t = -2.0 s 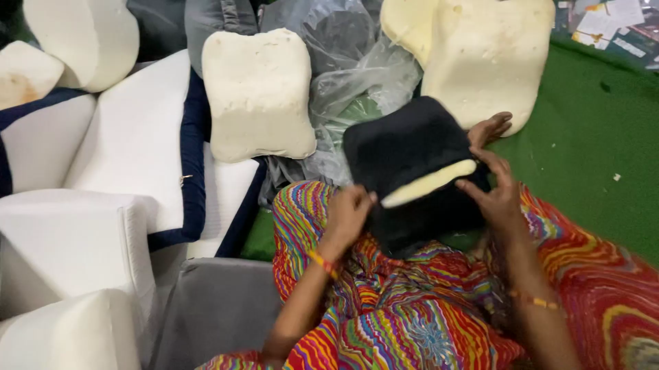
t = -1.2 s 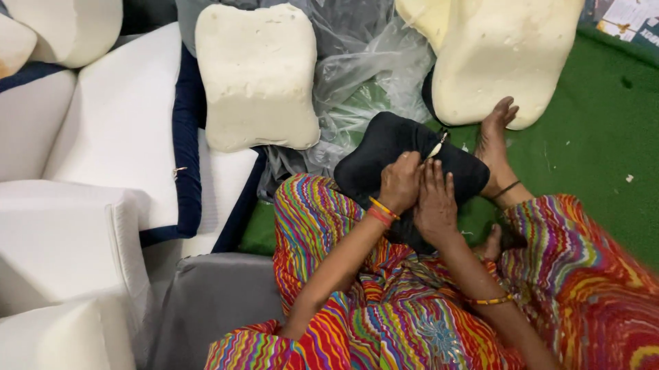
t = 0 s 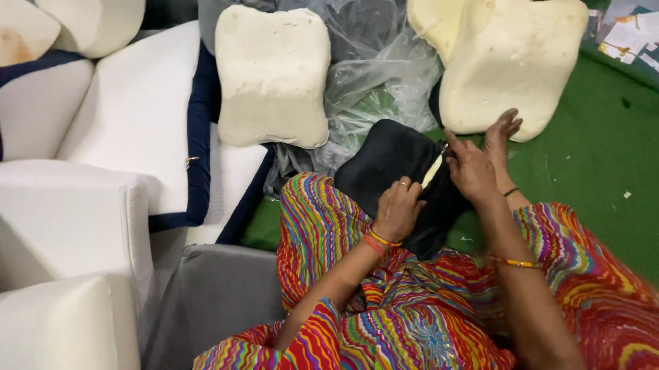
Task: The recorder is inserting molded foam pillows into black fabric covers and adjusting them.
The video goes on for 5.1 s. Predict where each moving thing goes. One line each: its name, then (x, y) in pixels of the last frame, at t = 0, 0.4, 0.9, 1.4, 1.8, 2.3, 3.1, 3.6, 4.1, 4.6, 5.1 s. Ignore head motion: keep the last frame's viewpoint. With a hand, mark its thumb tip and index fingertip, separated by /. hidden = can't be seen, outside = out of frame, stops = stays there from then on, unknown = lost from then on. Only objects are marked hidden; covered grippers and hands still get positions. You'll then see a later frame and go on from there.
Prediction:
black covered neck pillow: (410, 183) (409, 185) (408, 186) (406, 189) (419, 185) (423, 173) (412, 175) (414, 178) (414, 178) (414, 173) (416, 173)
left hand: (429, 204)/(417, 191) (414, 210)/(406, 203) (407, 215)/(400, 209) (403, 215)/(399, 210) (404, 226)/(399, 209) (381, 208)/(378, 199) (386, 206)/(395, 181) (406, 176)/(397, 176) (402, 172)/(404, 166) (396, 168)/(399, 165) (408, 177)/(411, 170)
right hand: (449, 159)/(448, 136) (449, 151)/(462, 147) (437, 173)/(443, 169) (427, 183)/(434, 188) (432, 169)/(438, 172) (390, 214)/(394, 213) (446, 132)/(451, 126) (428, 150)/(426, 135) (428, 155)/(425, 156) (451, 171)/(450, 158) (433, 158)/(429, 155)

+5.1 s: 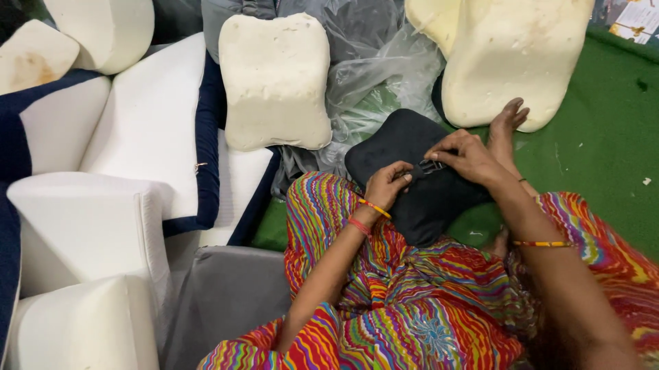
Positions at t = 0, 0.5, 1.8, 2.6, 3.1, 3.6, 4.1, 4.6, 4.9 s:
black covered neck pillow: (417, 173) (419, 173) (449, 208) (429, 232) (417, 206) (465, 234) (456, 244) (459, 253) (458, 249)
left hand: (409, 177)/(412, 169) (412, 178)/(414, 171) (383, 151)/(389, 150) (511, 190)/(483, 186) (412, 107)/(388, 128) (440, 198)/(426, 175) (414, 199)/(412, 205) (475, 202)/(456, 185) (447, 189)/(431, 193)
right hand: (434, 157)/(430, 154) (415, 166)/(419, 159) (492, 174)/(489, 146) (451, 238)/(473, 194) (469, 247)/(474, 206) (472, 172)/(474, 152) (477, 200)/(482, 189) (483, 183)/(474, 182) (481, 189)/(475, 184)

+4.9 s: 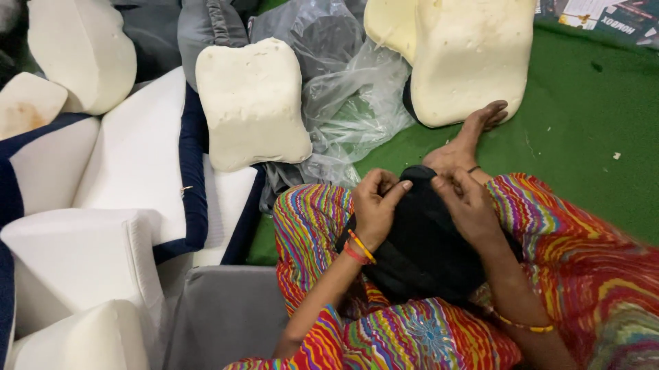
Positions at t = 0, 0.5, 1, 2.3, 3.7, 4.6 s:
black covered neck pillow: (427, 238) (426, 239) (426, 238) (415, 231) (423, 229) (407, 237)
left hand: (408, 182)/(395, 188) (401, 174)/(395, 183) (416, 158)/(399, 166) (376, 162)/(359, 176) (403, 186)/(385, 186) (401, 172)/(394, 181)
right hand: (440, 179)/(436, 176) (435, 180)/(435, 179) (436, 167)/(438, 180) (471, 178)/(458, 185) (488, 144)/(515, 126) (458, 184)/(441, 179)

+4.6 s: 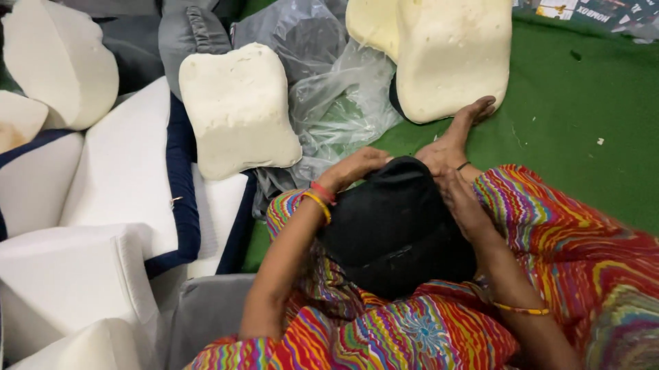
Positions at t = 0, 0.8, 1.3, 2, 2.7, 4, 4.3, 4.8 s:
black covered neck pillow: (398, 228) (397, 240) (391, 232) (387, 232) (371, 241) (371, 230) (371, 230) (386, 198)
left hand: (391, 163)/(384, 172) (423, 201)/(431, 184) (410, 206)/(407, 195) (397, 204)/(396, 196) (380, 204)/(370, 195) (353, 172)/(341, 176) (336, 172)/(341, 174) (295, 151)/(326, 150)
right hand: (448, 173)/(431, 169) (437, 200)/(422, 193) (451, 194)/(429, 188) (413, 205)/(418, 189) (389, 219)/(400, 195) (380, 172)/(394, 190) (398, 166)/(394, 184) (447, 167)/(435, 164)

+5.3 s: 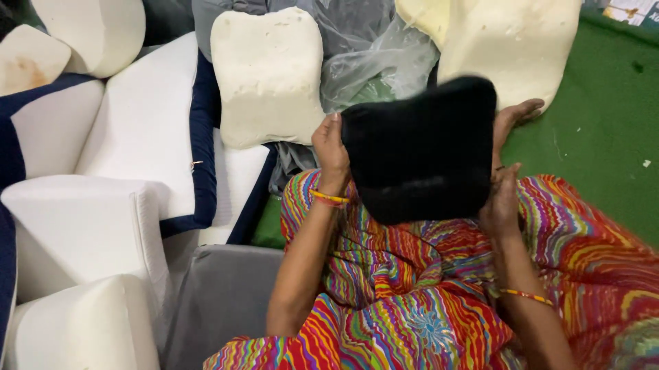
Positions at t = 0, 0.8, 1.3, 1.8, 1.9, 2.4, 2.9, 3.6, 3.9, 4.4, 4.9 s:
black covered neck pillow: (420, 152) (427, 174) (394, 183) (391, 189) (400, 192) (417, 214) (414, 218) (430, 221) (429, 216) (433, 188) (431, 182)
left hand: (335, 115)/(345, 129) (370, 124)/(366, 128) (324, 144)/(326, 145) (334, 152)/(328, 144) (345, 152)/(338, 140) (397, 152)/(386, 149) (419, 151)/(411, 140) (382, 193)/(367, 184) (366, 162)/(366, 173) (366, 130)/(370, 138) (384, 154)/(372, 167)
right hand: (519, 164)/(486, 146) (506, 140)/(495, 143) (344, 256)/(347, 244) (433, 180)/(440, 158) (435, 169)/(456, 142) (436, 170)/(446, 156) (416, 201)/(423, 149) (451, 194)/(453, 159) (470, 173)/(471, 157) (501, 146)/(489, 171) (506, 150)/(497, 146)

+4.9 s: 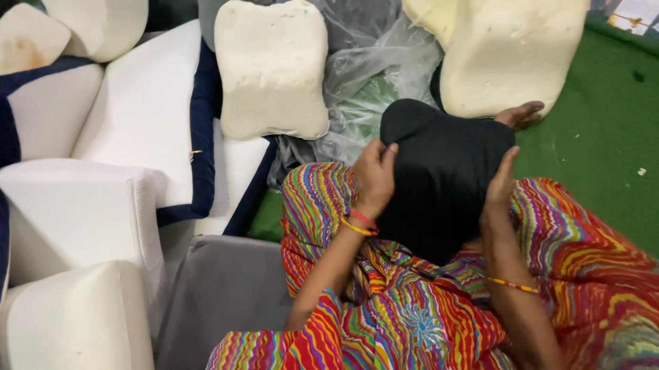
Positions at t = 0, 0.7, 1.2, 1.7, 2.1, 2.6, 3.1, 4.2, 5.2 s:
black covered neck pillow: (441, 177) (464, 141) (443, 219) (427, 214) (438, 216) (433, 211) (420, 204) (458, 213) (450, 220)
left hand: (396, 144)/(383, 156) (425, 209)/(406, 154) (387, 148)/(384, 155) (372, 136)/(387, 135) (428, 139)/(418, 135) (470, 155)/(459, 149) (481, 151)/(454, 145) (396, 162)/(402, 184) (410, 163)/(407, 182)
right hand: (519, 149)/(509, 145) (525, 167)/(502, 153) (520, 190)/(501, 162) (454, 204)/(463, 181) (485, 201)/(499, 171) (474, 191)/(486, 169) (454, 210)/(459, 169) (490, 152)/(486, 140) (441, 188)/(466, 141)

